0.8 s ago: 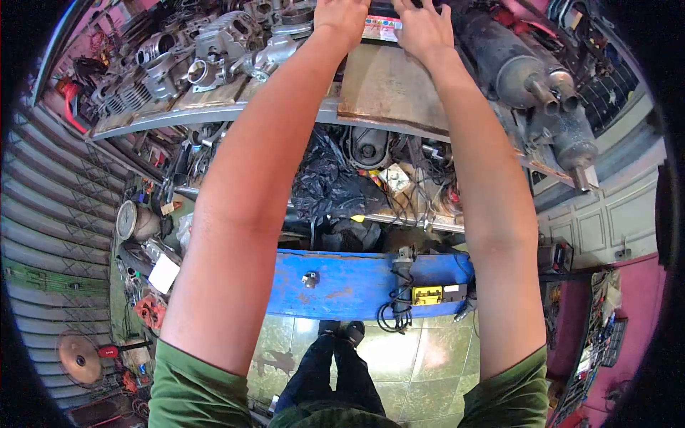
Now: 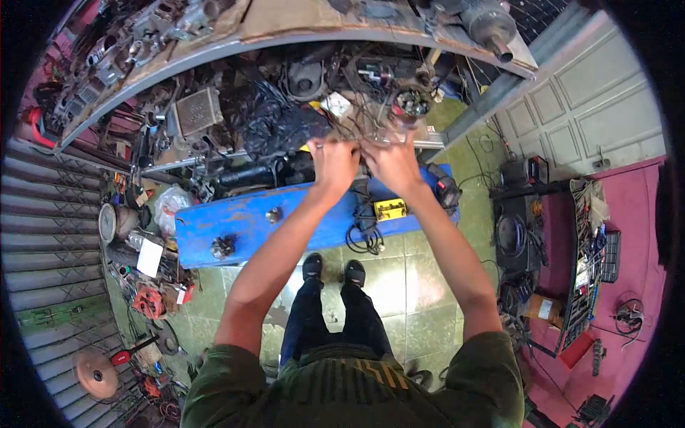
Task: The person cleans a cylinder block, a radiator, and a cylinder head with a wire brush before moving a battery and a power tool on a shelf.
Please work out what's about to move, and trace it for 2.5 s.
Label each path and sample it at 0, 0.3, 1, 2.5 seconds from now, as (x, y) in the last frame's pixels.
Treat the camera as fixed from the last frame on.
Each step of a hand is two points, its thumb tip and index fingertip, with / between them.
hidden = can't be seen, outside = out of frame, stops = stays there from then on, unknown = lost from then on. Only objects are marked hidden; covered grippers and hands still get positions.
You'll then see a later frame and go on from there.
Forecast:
yellow-topped battery: (390, 210) (390, 210) (389, 209) (328, 63)
left hand: (355, 153)/(354, 150) (378, 217)/(381, 206) (379, 223)/(387, 209) (303, 96)/(322, 65)
right hand: (368, 156)/(364, 141) (389, 216)/(386, 200) (401, 217)/(391, 209) (365, 95)/(332, 60)

